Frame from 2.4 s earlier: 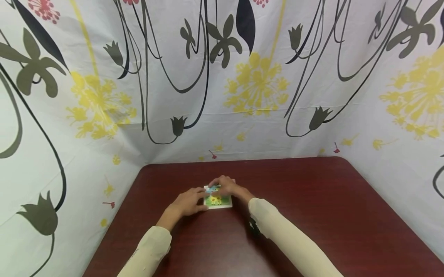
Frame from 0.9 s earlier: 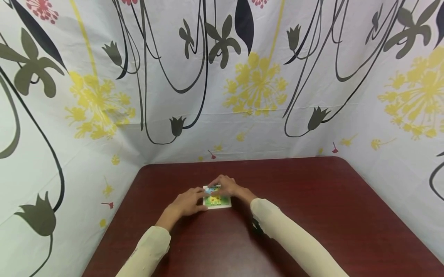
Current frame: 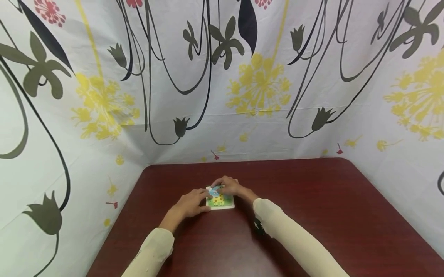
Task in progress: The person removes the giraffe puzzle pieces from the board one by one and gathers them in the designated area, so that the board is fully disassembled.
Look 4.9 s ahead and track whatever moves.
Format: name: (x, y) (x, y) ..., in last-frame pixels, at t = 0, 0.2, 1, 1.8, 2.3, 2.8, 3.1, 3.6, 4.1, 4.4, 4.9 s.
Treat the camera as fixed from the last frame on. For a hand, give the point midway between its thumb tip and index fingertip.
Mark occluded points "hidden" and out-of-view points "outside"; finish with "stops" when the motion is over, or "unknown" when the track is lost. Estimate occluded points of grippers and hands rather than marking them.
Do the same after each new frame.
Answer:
light blue corner puzzle piece: (213, 191) (213, 191) (212, 189) (236, 182) stops
right hand: (219, 190) (219, 189) (218, 187) (243, 180) (247, 179) (246, 179) (244, 181) (232, 186) (225, 189) (222, 191) (221, 192)

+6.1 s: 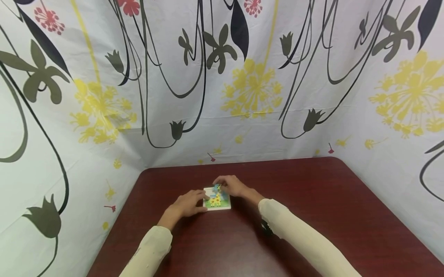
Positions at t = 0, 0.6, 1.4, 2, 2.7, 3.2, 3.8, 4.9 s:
blue puzzle piece with yellow giraffe head: (217, 189) (234, 183) (245, 181) (245, 182) hidden hidden (246, 182) (246, 182)
right hand: (221, 186) (238, 180) (250, 179) (249, 179) (243, 182) (237, 187) (227, 191) (225, 190)

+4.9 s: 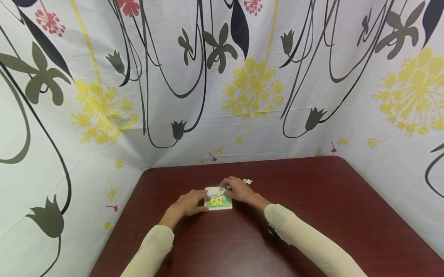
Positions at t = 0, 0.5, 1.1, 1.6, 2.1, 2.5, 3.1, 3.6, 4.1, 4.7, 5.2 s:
blue corner puzzle piece with dark spot: (226, 189) (225, 187) (242, 179) (254, 178) (256, 180) (256, 181) hidden hidden (256, 181) stops
right hand: (226, 190) (229, 185) (245, 175) (258, 174) (260, 177) (260, 177) (252, 181) (239, 184) (226, 189) (217, 196) (215, 199)

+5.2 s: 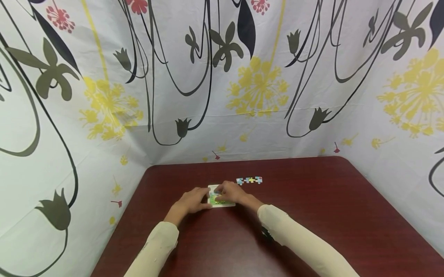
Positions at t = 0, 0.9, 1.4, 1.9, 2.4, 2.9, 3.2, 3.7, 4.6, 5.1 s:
blue, green and yellow edge puzzle piece: (214, 195) (214, 194) (214, 194) (217, 190) (230, 187) (240, 186) (241, 188) (241, 189) hidden hidden
right hand: (219, 196) (220, 196) (220, 192) (224, 188) (237, 185) (247, 184) (248, 186) (247, 186) (231, 191) (225, 194)

